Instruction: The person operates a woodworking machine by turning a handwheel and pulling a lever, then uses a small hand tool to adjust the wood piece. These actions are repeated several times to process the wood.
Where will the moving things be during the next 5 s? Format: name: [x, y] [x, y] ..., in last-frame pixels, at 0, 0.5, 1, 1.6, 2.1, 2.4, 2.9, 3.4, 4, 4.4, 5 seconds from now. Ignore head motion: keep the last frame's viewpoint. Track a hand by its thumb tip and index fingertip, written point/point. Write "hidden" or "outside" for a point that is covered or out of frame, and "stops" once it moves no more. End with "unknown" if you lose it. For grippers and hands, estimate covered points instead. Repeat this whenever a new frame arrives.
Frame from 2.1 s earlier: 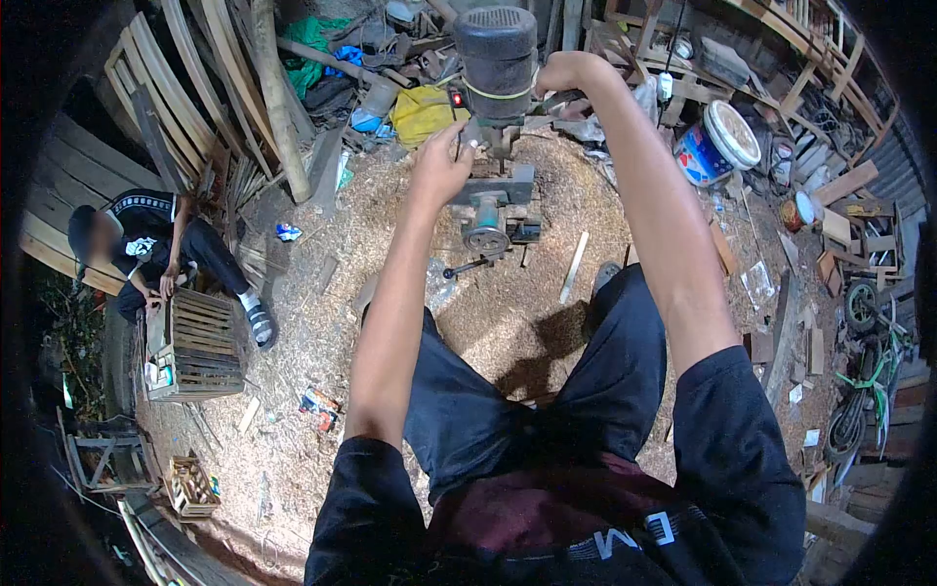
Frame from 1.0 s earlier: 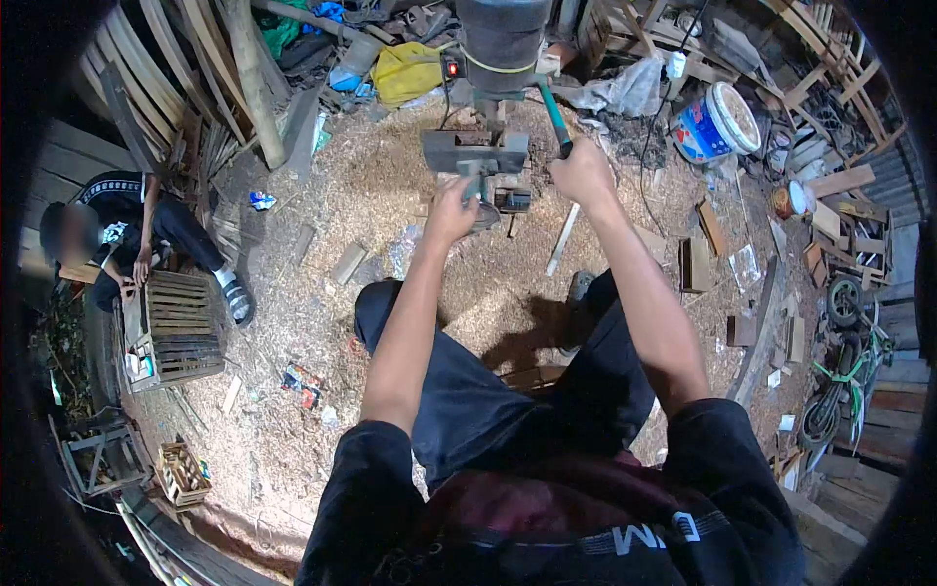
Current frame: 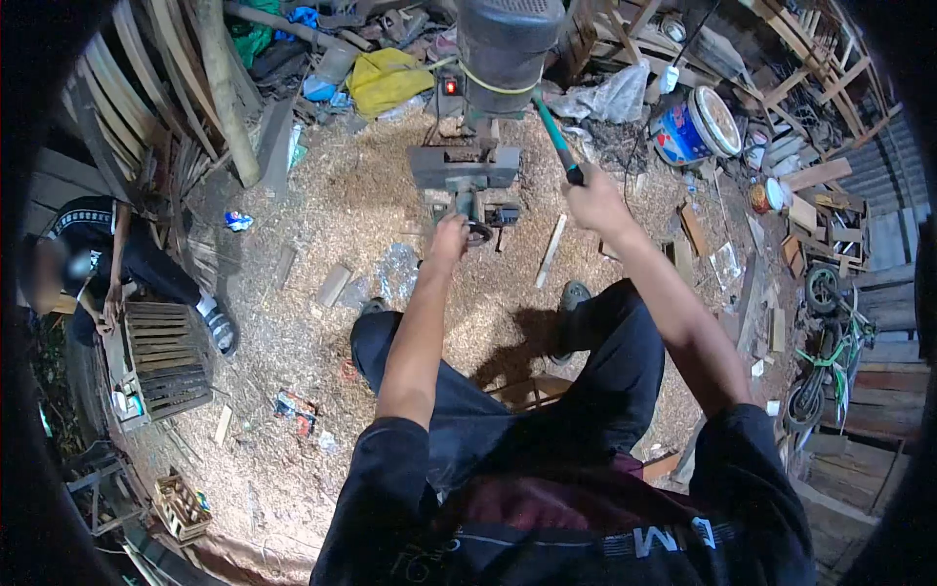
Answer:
green feed lever with black grip: [558, 141] [566, 45] [562, 39] [562, 39] [562, 39] [562, 39] [582, 12] [595, 69] [584, 104] [578, 110] [578, 131]
left hand: [463, 226]/[463, 215] [440, 257]/[437, 241] [426, 267]/[422, 261] [418, 269]/[416, 270] [429, 230]/[426, 225] [449, 97]/[430, 75] [536, 29]/outside [529, 80]/[504, 30] [485, 254]/[478, 230] [479, 270]/[477, 249] [472, 256]/[469, 235]
right hand: [570, 181]/[572, 180] outside [490, 236]/[491, 228] [483, 228]/[482, 225] [505, 191]/[508, 197] [595, 27]/[599, 30] outside [650, 31]/[607, 46] [620, 77]/[604, 104] [614, 97]/[604, 120] [611, 134]/[597, 150]

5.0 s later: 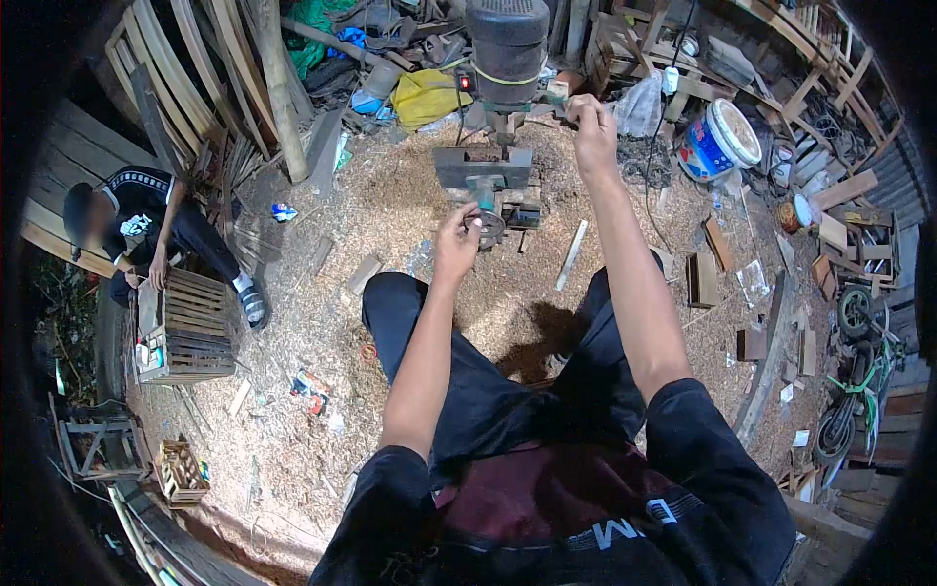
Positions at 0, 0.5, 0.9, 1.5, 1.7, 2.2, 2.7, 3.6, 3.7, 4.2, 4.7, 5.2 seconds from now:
green feed lever with black grip: [565, 111] [554, 105] [555, 124] [558, 87] [558, 49] [560, 45] [560, 45] [560, 45] [560, 45] [560, 45] [560, 45] [564, 25]
left hand: [476, 222]/[475, 204] [479, 232]/[479, 218] [489, 214]/[490, 201] [477, 226]/[477, 215] [465, 226]/[464, 217] [461, 266]/[444, 246] [474, 281]/[451, 257] [466, 276]/[452, 256] [462, 268]/[453, 255] [460, 258]/[459, 255] [448, 233]/[448, 231] [469, 38]/[465, 17]
right hand: [581, 101]/[571, 115] [553, 102]/[570, 100] [554, 154]/[566, 155] [556, 64]/[568, 70] outside [497, 222]/[501, 218] [498, 221]/[502, 220] [495, 220]/[500, 220] [496, 219]/[500, 219] [495, 217]/[495, 213] [506, 201]/[508, 203] outside

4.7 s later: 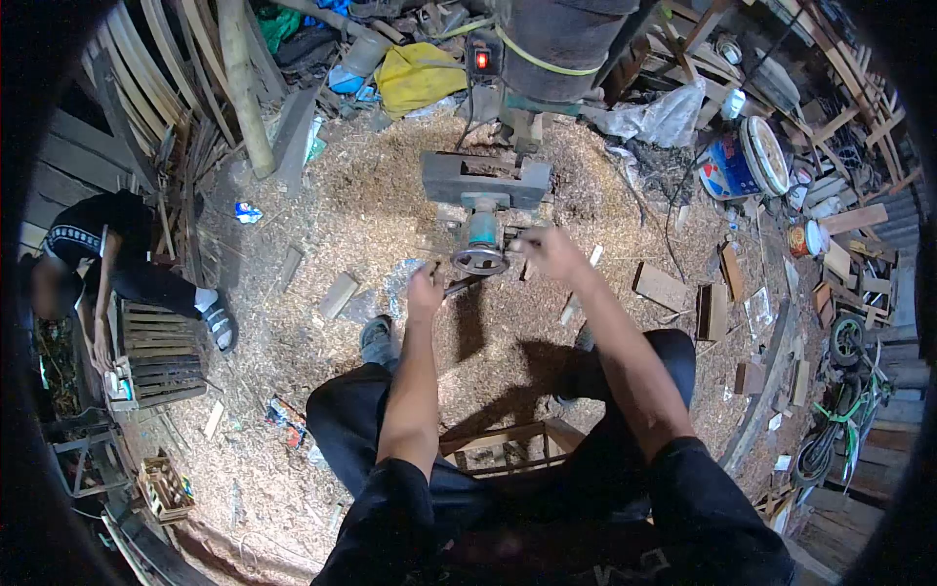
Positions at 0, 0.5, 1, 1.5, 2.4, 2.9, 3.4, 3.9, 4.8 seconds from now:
green feed lever with black grip: [627, 38] [640, 15] [645, 47] [651, 108] [613, 119] [607, 160] [607, 164] [604, 185] [586, 199]
left hand: [439, 270]/[440, 266] [520, 11]/outside [569, 179]/[579, 135] [547, 266]/[553, 223] [502, 218]/[505, 188] [491, 284]/[495, 262] [490, 283]/[484, 254] [493, 264]/[484, 248] [489, 261]/[485, 248]

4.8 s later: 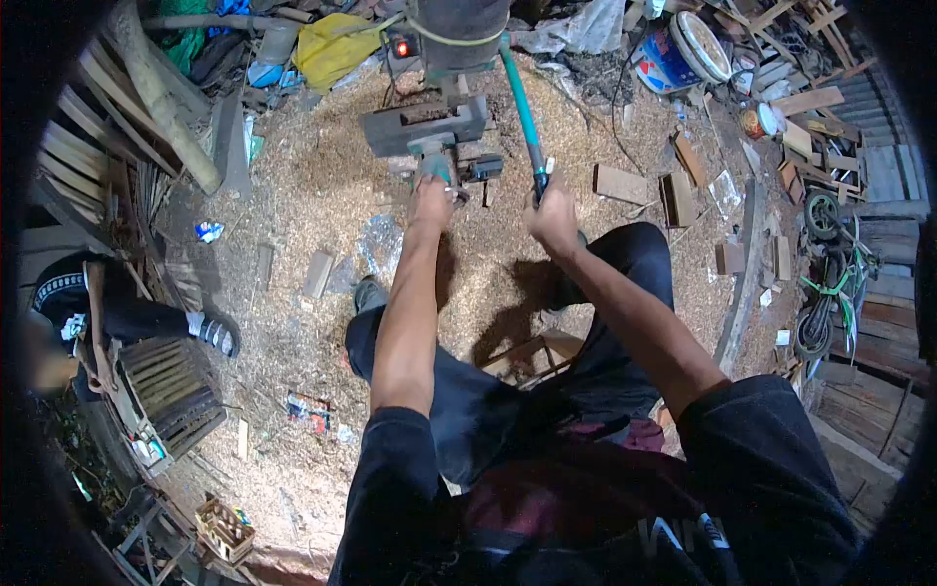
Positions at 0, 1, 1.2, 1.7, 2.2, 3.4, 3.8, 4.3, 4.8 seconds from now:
green feed lever with black grip: [524, 117] [513, 118] [511, 118] [506, 115] [546, 103] outside stops
left hand: [448, 196]/[441, 185] [449, 195]/[441, 185] [449, 194]/[441, 185] [447, 195]/[441, 184] [441, 161]/[435, 146] [413, 238]/[404, 242] [415, 234]/[414, 235] stops
right hand: [534, 194]/[548, 185] [516, 197]/[529, 192] [514, 194]/[525, 186] [505, 190]/[516, 184] [562, 176]/[570, 142] [451, 196]/[445, 180] [452, 192]/[446, 183] stops

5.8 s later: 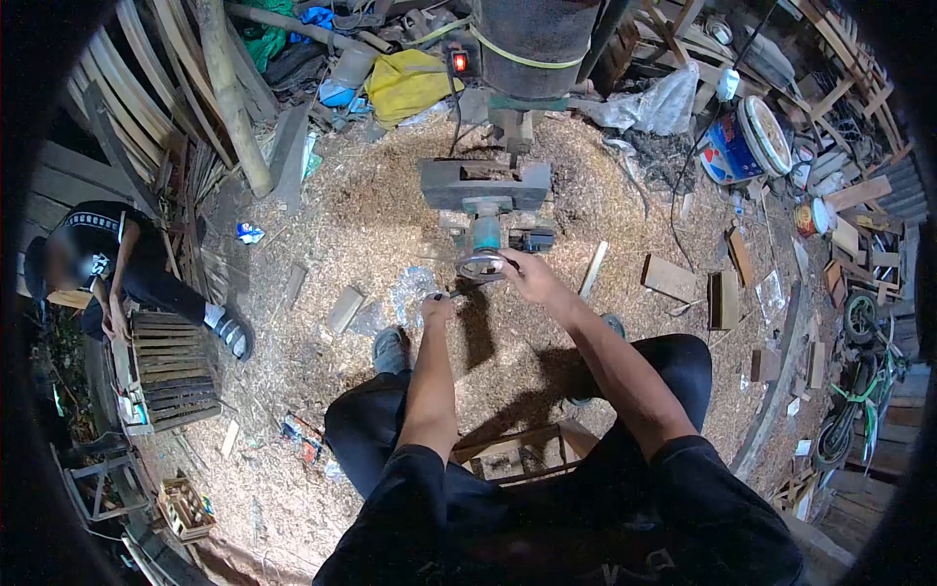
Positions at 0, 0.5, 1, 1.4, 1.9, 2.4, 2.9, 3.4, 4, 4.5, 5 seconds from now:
green feed lever with black grip: [603, 37] [603, 37] [629, 17] [664, 78] [625, 166] [606, 156] [602, 164] [595, 174] [587, 186] [581, 186] [576, 191]
left hand: [448, 292]/[443, 302] [459, 155]/[454, 141] [565, 14]/outside [528, 182]/[533, 162] [506, 326]/[508, 312] [506, 328]/[507, 311] [511, 330]/[509, 314] [495, 289]/[484, 261] [492, 277]/[483, 250] stops
right hand: [498, 265]/[495, 253] [643, 49]/[649, 49] unknown

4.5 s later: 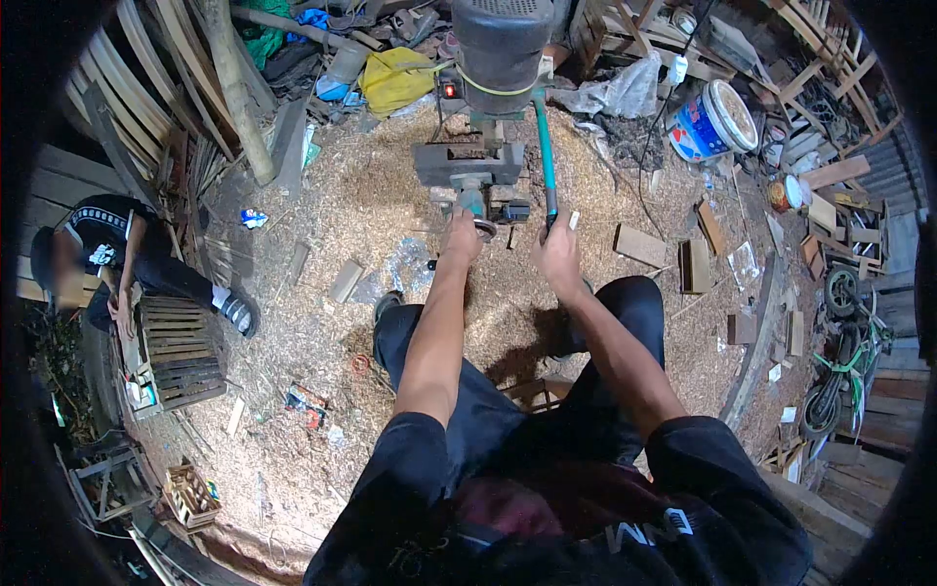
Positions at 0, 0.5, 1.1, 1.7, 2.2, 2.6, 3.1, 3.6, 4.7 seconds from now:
green feed lever with black grip: [546, 158] [543, 163] [552, 149] [557, 23] stops
round metal handwheel: [474, 227] [473, 229] [475, 229] [471, 231] [466, 227] [465, 222] [469, 221] [472, 224] [496, 229]
black metal handle with ball knob: [436, 264] [436, 264] [447, 260] [458, 256] [450, 259] [452, 261] [452, 258] [451, 255] [477, 255]
left hand: [477, 238]/[468, 214] [478, 240]/[468, 214] [478, 255]/[463, 223] [458, 261]/[447, 237] [438, 260]/[428, 259] [435, 258]/[435, 265] [435, 249]/[436, 262] [437, 259]/[433, 261] outside
right hand: [543, 232]/[559, 216] [541, 233]/[555, 215] [557, 212]/[570, 188] [535, 167]/[535, 166] [477, 229]/[481, 219] [479, 226]/[482, 220] [480, 226]/[483, 220] [483, 227]/[484, 217] outside

